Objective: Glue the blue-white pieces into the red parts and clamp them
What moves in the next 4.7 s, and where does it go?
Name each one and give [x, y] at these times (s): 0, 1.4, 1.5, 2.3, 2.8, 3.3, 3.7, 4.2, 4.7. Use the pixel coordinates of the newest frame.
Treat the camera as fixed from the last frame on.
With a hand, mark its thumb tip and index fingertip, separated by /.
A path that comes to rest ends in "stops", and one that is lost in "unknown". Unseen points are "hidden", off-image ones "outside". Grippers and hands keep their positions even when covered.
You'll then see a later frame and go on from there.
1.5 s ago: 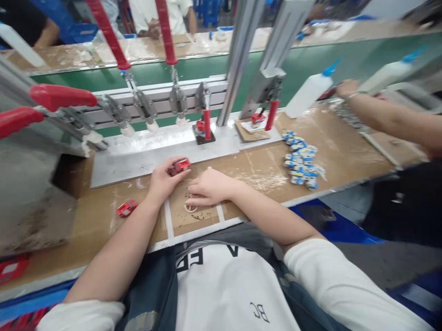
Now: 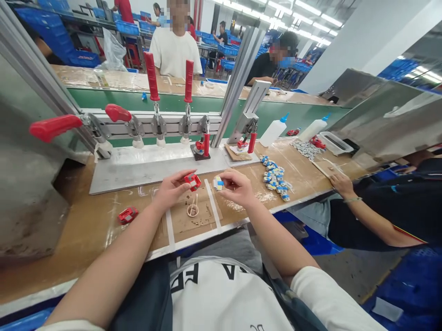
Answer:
red plastic part: [193, 181] [195, 162] [196, 159] [197, 145] [199, 145] stops
blue-white piece: [219, 184] [199, 169] [199, 167] hidden hidden hidden hidden hidden hidden
red-handled toggle clamp lever: [207, 144] [207, 144] [207, 144] [217, 134] [218, 131] [220, 121] [217, 130] [212, 136] [211, 136]
red plastic part with insert: [199, 146] [199, 146] [199, 146] [209, 148] [217, 150] [215, 152] stops
left hand: [193, 185]/[196, 172] [196, 156]/[195, 156] [197, 153]/[195, 154] [207, 146]/[200, 142] [203, 148]/[200, 141] [202, 144]/[200, 141] [205, 148]/[200, 141] stops
right hand: [215, 192]/[215, 180] [193, 173]/[198, 167] [197, 167]/[203, 156] [230, 140]/[224, 136] [224, 137]/[212, 133] [227, 110]/[217, 115] [221, 126]/[220, 133] [217, 144]/[215, 148] [210, 138]/[209, 153]

